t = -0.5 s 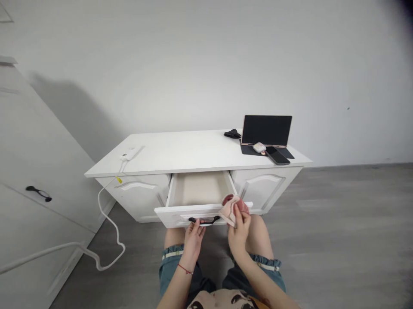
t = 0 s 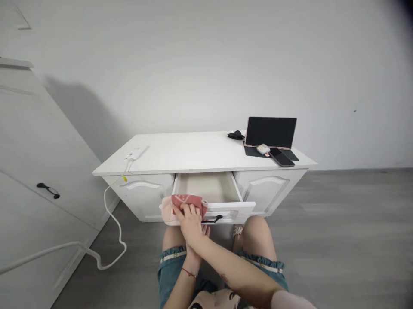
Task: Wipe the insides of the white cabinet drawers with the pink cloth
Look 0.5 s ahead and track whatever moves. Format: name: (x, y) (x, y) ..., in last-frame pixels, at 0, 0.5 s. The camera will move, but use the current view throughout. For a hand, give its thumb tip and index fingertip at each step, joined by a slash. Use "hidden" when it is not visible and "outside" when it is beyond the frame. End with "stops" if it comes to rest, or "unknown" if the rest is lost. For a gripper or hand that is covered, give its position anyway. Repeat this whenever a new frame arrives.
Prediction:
pink cloth: (183, 207) (200, 211)
left hand: (189, 207)/(191, 207) (193, 224)/(197, 221)
right hand: (182, 220)/(171, 213) (194, 225)/(189, 217)

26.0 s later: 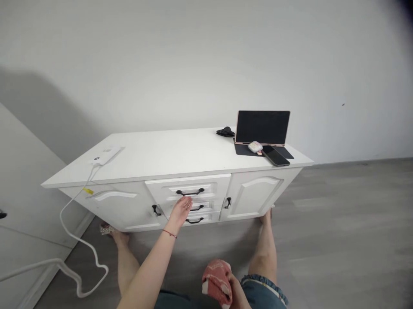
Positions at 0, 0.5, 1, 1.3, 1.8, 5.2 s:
pink cloth: hidden (233, 274) (273, 243) (286, 227) (214, 194) hidden
white drawer with black handle: (190, 188) (191, 192) (191, 213) (191, 223) (193, 235) (195, 242)
left hand: (187, 199)/(185, 198) (186, 198)/(184, 201) (186, 221)/(184, 226) (187, 232)/(184, 235) (185, 248)/(185, 247) (184, 249)/(187, 253)

